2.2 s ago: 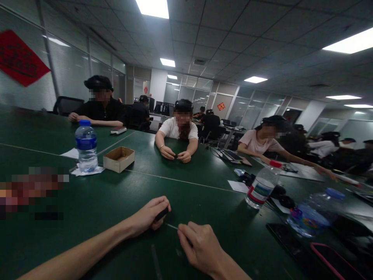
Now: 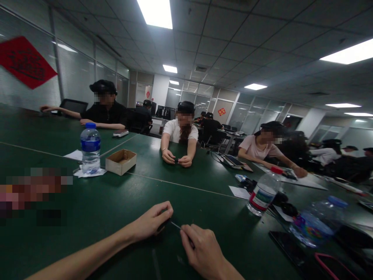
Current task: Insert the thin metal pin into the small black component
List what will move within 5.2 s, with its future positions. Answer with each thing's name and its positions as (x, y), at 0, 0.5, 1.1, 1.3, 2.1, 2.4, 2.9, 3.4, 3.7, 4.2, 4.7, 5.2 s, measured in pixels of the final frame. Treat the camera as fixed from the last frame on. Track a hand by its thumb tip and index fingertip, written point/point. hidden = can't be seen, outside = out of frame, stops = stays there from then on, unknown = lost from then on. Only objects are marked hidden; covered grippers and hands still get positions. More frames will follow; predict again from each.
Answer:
thin metal pin tool: (177, 226) (178, 226) (178, 225) (178, 225) (177, 225) (176, 227) (176, 226) (177, 226) (176, 229) (175, 237) stops
small black component: (164, 223) (164, 224) (164, 224) (164, 223) (164, 222) (165, 224) (164, 221) (165, 223) (164, 227) (161, 233) stops
left hand: (174, 210)/(170, 217) (174, 211)/(170, 216) (173, 209)/(170, 216) (173, 209)/(170, 216) (172, 207)/(170, 216) (174, 211)/(170, 219) (172, 208)/(169, 218) (171, 208)/(170, 219) (172, 211)/(169, 222) (173, 221)/(168, 227) stops
right hand: (183, 232)/(182, 235) (183, 232)/(182, 235) (184, 232)/(183, 235) (184, 231)/(183, 236) (183, 232)/(183, 237) (183, 232)/(182, 235) (183, 233)/(180, 235) (183, 233)/(181, 234) (183, 236)/(180, 235) (182, 241)/(180, 242) (182, 240)/(180, 243) (180, 239)/(184, 247)

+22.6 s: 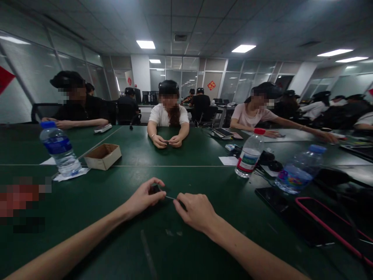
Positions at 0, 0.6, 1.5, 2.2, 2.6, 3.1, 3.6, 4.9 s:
left hand: (166, 193)/(165, 187) (161, 193)/(163, 187) (160, 191)/(166, 185) (158, 192)/(162, 181) (159, 196)/(163, 184) (159, 194)/(164, 185) (159, 193)/(164, 184) (157, 188)/(164, 185)

